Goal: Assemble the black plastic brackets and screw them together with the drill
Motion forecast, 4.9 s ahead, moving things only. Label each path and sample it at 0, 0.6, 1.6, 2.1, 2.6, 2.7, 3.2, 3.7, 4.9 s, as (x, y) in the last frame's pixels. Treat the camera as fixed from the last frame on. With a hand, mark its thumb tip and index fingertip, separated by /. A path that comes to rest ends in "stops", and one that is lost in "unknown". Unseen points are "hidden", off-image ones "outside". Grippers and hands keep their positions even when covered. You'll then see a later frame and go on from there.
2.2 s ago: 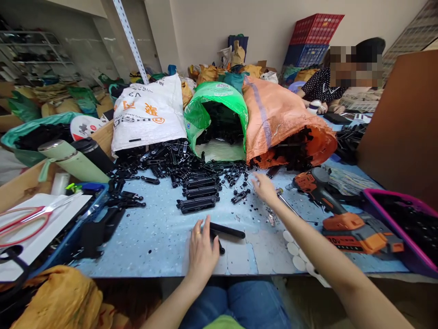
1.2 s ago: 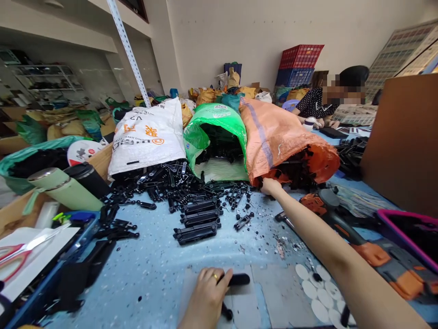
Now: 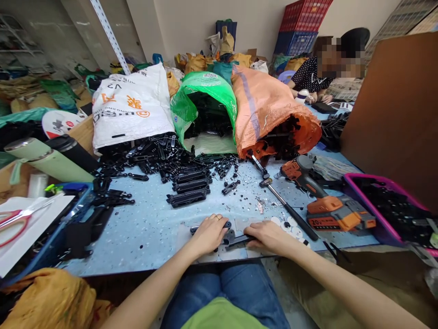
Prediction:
black plastic bracket body: (209, 228) (208, 227) (224, 226) (224, 226) (224, 226) (225, 225) (225, 226) (225, 227) (228, 230)
forked black plastic arm: (241, 240) (237, 236) (252, 234) (255, 232) (255, 232) (255, 232) (248, 233) (245, 234) (245, 231)
left hand: (227, 228)/(230, 222) (235, 249)/(229, 220) (220, 173)/(221, 175) (212, 198)/(211, 195) (204, 223)/(208, 220) (206, 225)/(209, 219) (207, 228)/(214, 218) (207, 230)/(215, 220) (244, 242)/(239, 224)
right hand: (249, 246)/(251, 239) (244, 240)/(247, 235) (256, 240)/(255, 230) (234, 175)/(232, 175) (246, 210)/(244, 206) (246, 216)/(243, 213) (246, 224)/(242, 220) (247, 233)/(239, 221) (250, 239)/(241, 225)

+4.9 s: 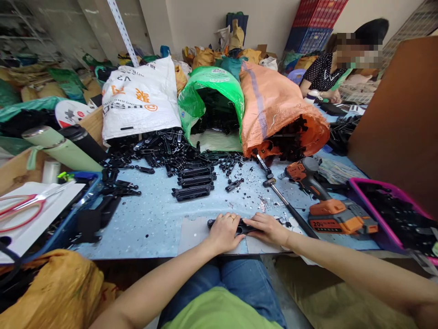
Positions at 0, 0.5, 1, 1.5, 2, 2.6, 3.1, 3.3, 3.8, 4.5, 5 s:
black plastic bracket body: (229, 226) (229, 264) (194, 216) (183, 203) stops
black plastic bracket body: hidden hidden hidden hidden (215, 124) (221, 194) (225, 221) (225, 221) (225, 221) (225, 221) (219, 221)
short black plastic link arm: (145, 169) (145, 169) (145, 169) (145, 169) (145, 169) (146, 171) (200, 193) (231, 202) (435, 219) hidden hidden
left hand: (245, 238)/(241, 221) (212, 255)/(223, 259) (204, 224)/(204, 208) (172, 202)/(170, 188) (161, 202)/(161, 190) (141, 166)/(140, 165) (200, 191)/(199, 193) (221, 205)/(223, 205) (213, 213)/(217, 206) (143, 190)/(142, 187) (149, 161)/(144, 160)
right hand: (251, 236)/(243, 222) (247, 254)/(235, 251) (202, 171)/(201, 168) (195, 132)/(196, 133) (217, 119)/(218, 122) (226, 206)/(221, 199) (223, 212)/(225, 189) (229, 211)/(227, 196) (422, 208)/(434, 212) (257, 208)/(253, 202) (218, 228)/(212, 216)

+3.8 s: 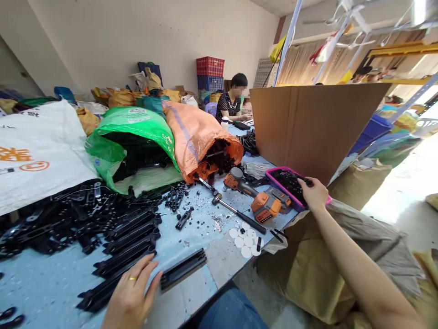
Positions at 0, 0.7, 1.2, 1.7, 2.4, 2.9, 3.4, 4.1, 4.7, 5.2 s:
black plastic bracket body: (183, 269) (183, 269) (176, 273) (175, 261) (187, 276) (185, 280) (178, 266) (183, 245) stops
short black plastic link arm: hidden hidden hidden hidden (148, 294) (134, 292) (151, 280) (140, 270) (156, 259) (148, 273)
short black plastic link arm: hidden hidden hidden outside (41, 326) stops
left hand: (158, 272)/(161, 259) (21, 310)/(22, 303) (40, 246)/(28, 248) (42, 263)/(35, 262) (137, 306)/(151, 280) (130, 300)/(135, 279) (148, 281)/(151, 264) (140, 267)/(142, 250) (156, 257)/(159, 248) (151, 272)/(153, 262)
right hand: (298, 179)/(304, 178) (206, 234)/(202, 230) (174, 284)/(165, 273) (161, 262)/(163, 251) (175, 296)/(166, 284) (170, 288)/(167, 280) (165, 255)/(158, 250) (146, 279)/(152, 274) (234, 266)/(241, 273) (246, 271)/(240, 261)

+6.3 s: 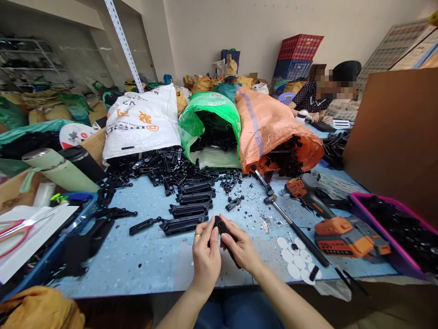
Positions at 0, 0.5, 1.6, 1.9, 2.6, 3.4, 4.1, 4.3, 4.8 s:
black plastic bracket body: (228, 240) (226, 255) (213, 248) (210, 252) (224, 242) stops
short black plastic link arm: (211, 232) hidden hidden hidden (212, 259) stops
forked black plastic arm: (263, 182) (255, 173) (249, 272) (241, 265) (251, 250) (258, 249) (243, 253) (243, 252) (257, 249)
left hand: (213, 228)/(215, 215) (217, 251)/(228, 237) (235, 254)/(235, 235) (240, 286)/(234, 248) (242, 196)/(241, 191) (209, 212)/(207, 219) (211, 241)/(206, 232) (206, 243)/(208, 236) (207, 244)/(212, 236)
right hand: (225, 234)/(220, 214) (253, 182)/(250, 177) (253, 273)/(252, 268) (247, 269)/(251, 264) (253, 256)/(252, 246) (250, 206)/(247, 205) (246, 250)/(238, 245) (246, 251)/(238, 242) (240, 250)/(231, 242)

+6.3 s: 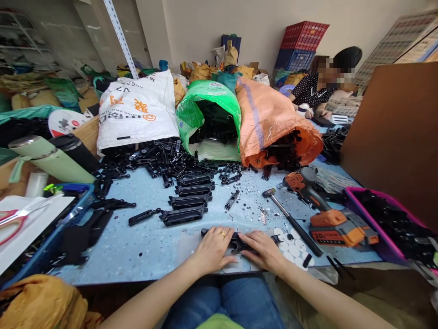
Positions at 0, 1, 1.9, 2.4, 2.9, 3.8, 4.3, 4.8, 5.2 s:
black plastic bracket body: (183, 217) (179, 218) (147, 241) stops
black plastic bracket body: (223, 238) (185, 228) (181, 241) (181, 241) (181, 241) (181, 241) (166, 245) (160, 251) (161, 253)
orange and black cordless drill: (313, 197) (313, 197) (239, 175) (200, 163) (189, 167) (171, 195) (155, 216) (190, 188) (212, 170)
left hand: (238, 262)/(236, 232) (199, 245)/(194, 218) (211, 198)/(201, 184) (218, 204)/(207, 187) (216, 204)/(207, 187) (207, 232)/(199, 207) (207, 234)/(198, 208) (206, 233)/(200, 211) (199, 198)/(197, 186)
right hand: (246, 253)/(239, 235) (268, 205)/(271, 194) unknown

